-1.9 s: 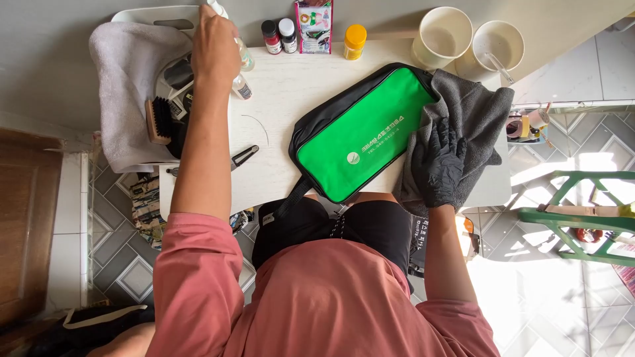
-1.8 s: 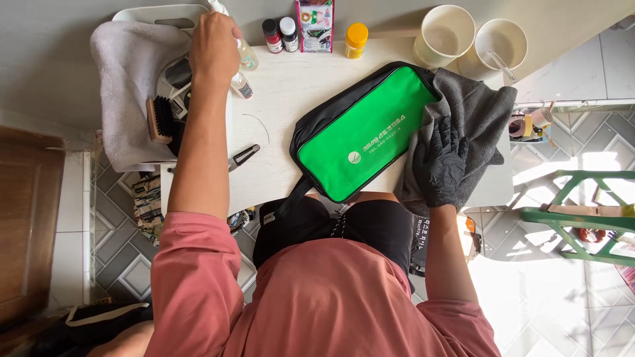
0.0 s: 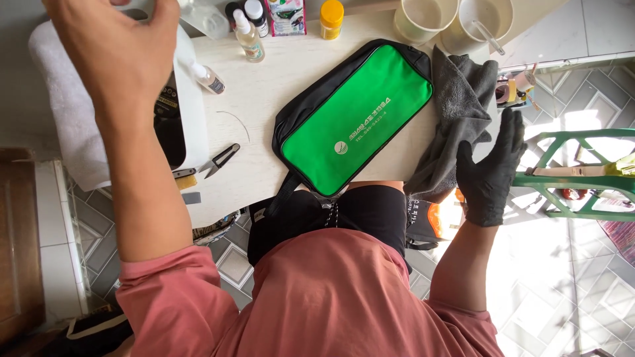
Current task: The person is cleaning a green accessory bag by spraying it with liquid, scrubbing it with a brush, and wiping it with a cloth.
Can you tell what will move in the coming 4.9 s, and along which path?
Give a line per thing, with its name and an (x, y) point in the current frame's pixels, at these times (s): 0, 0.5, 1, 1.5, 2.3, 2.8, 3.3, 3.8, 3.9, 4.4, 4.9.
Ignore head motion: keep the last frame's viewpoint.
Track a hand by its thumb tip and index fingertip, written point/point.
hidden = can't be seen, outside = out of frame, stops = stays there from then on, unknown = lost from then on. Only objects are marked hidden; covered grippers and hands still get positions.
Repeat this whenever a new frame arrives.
clear spray bottle with white nozzle: (203, 18) (345, 158) (364, 155) (379, 128) (396, 98) (392, 98) (372, 83) (347, 158) (331, 176) (400, 131) (341, 128)
left hand: outside/(127, 4) (329, 117)/(338, 108) (351, 192)/(342, 137) (313, 178)/(311, 145) (291, 155)/(293, 137) (290, 156)/(294, 141) (290, 156)/(293, 142) (290, 155)/(294, 140) (288, 154)/(293, 140) (275, 150)/(288, 138) (271, 150)/(283, 135)
right hand: (465, 141)/(504, 114) (351, 173)/(351, 126) (349, 167)/(376, 134) (626, 165)/(634, 167) (395, 116)/(394, 80) (390, 116)/(390, 80) (374, 101)/(370, 64) (349, 169)/(342, 136) (333, 181)/(323, 150) (393, 147)/(400, 114) (342, 146)/(337, 111)

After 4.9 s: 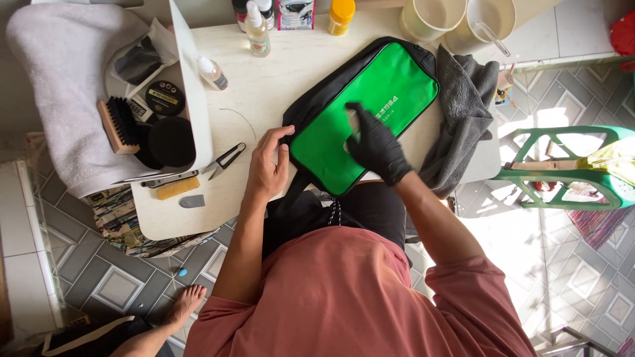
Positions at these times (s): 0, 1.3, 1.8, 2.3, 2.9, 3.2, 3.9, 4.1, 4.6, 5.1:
clear spray bottle with white nozzle: (353, 121) (180, 10) (191, 18) (201, 26) (201, 26) (201, 26) (242, 22) (239, 26) (234, 35) (229, 44)
yellowish spray bottle with green label: (257, 32) hidden hidden (242, 39) (209, 64) (179, 66) stops
right hand: (351, 140)/(347, 103) (195, 21)/outside (213, 13)/outside (246, 14)/outside (228, 44)/(220, 28) (201, 35)/(211, 8) outside (219, 23)/(189, 9) (210, 19)/(197, 27) (199, 6)/(183, 7)

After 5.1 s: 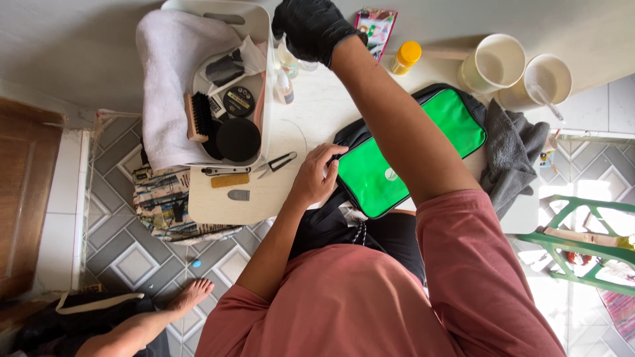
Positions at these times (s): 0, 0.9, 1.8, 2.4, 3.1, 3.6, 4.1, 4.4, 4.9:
clear spray bottle with white nozzle: (307, 61) (315, 44) stops
clear toothbrush: (548, 103) (548, 103) (548, 103) (546, 92) (562, 113) (566, 112) (560, 128) (557, 110) (562, 118)
dark gray cloth: (510, 155) (510, 155) (503, 158) (505, 169) stops
left hand: (335, 159)/(345, 149) (342, 166)/(353, 158) stops
right hand: (290, 26)/(277, 26) (413, 117)/(432, 73) (484, 157)/(489, 145) (571, 99)/(563, 101) (571, 140)/(579, 127) (577, 140)/(577, 130) (577, 139)/(582, 131) (557, 142)/(569, 129) (561, 140)/(576, 126)

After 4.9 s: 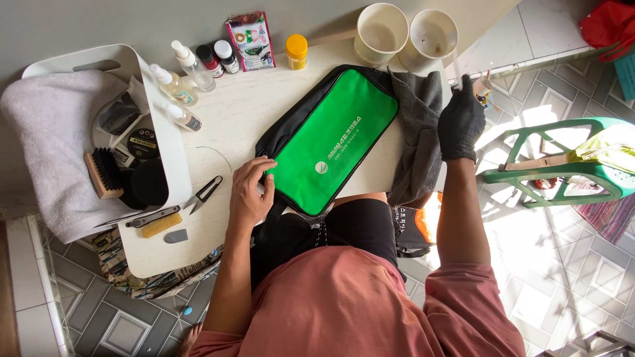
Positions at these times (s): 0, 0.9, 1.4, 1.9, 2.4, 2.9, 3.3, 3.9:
clear toothbrush: (456, 69) (447, 63) (461, 35) (448, 18) (405, 78) (326, 166) (341, 140) (330, 136)
right hand: (462, 90)/(470, 73) (435, 85)/(447, 73) (459, 52)/(457, 39) (455, 17)/(461, 40) (418, 88)/(419, 87) (360, 166)/(347, 163) (366, 146)/(363, 138) (341, 141)/(343, 143)

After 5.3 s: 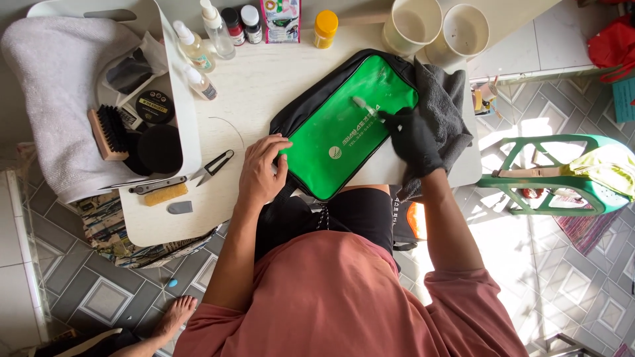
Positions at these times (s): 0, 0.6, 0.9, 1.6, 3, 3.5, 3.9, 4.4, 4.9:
clear toothbrush: (371, 110) (362, 120) (348, 151) (369, 155) (419, 115) (388, 121) (413, 96) (377, 111) (380, 93)
right hand: (393, 117)/(385, 113) (388, 127)/(378, 125) (383, 148)/(374, 145) (393, 159)/(390, 159) (424, 137)/(421, 128) (418, 138)/(407, 124) (425, 120)/(419, 112) (397, 120)/(389, 115) (387, 114)/(379, 108)

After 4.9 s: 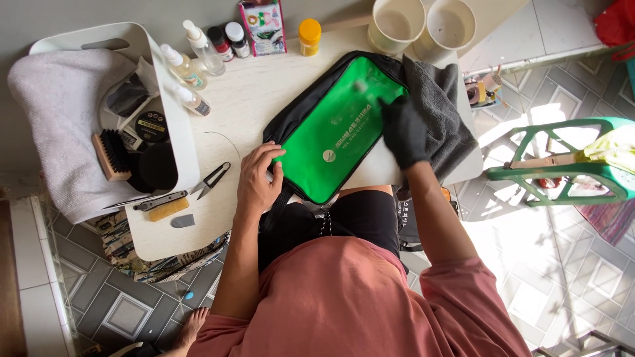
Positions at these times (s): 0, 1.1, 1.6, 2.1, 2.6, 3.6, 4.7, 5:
clear toothbrush: (372, 95) (361, 101) (452, 38) (457, 27) (379, 127) (301, 180) (304, 165) (300, 170)
left hand: (279, 164)/(286, 153) (277, 163)/(284, 150) (277, 163)/(283, 150) (277, 161)/(283, 150) (279, 164)/(285, 150) (267, 164)/(278, 145) (263, 168)/(249, 128) (260, 168)/(250, 128)
right hand: (381, 115)/(373, 110) (370, 121)/(366, 114) (464, 57)/(462, 49) (472, 37)/(465, 31) (394, 144)/(391, 142) (328, 188)/(319, 179) (326, 166)/(319, 161) (324, 171)/(313, 166)

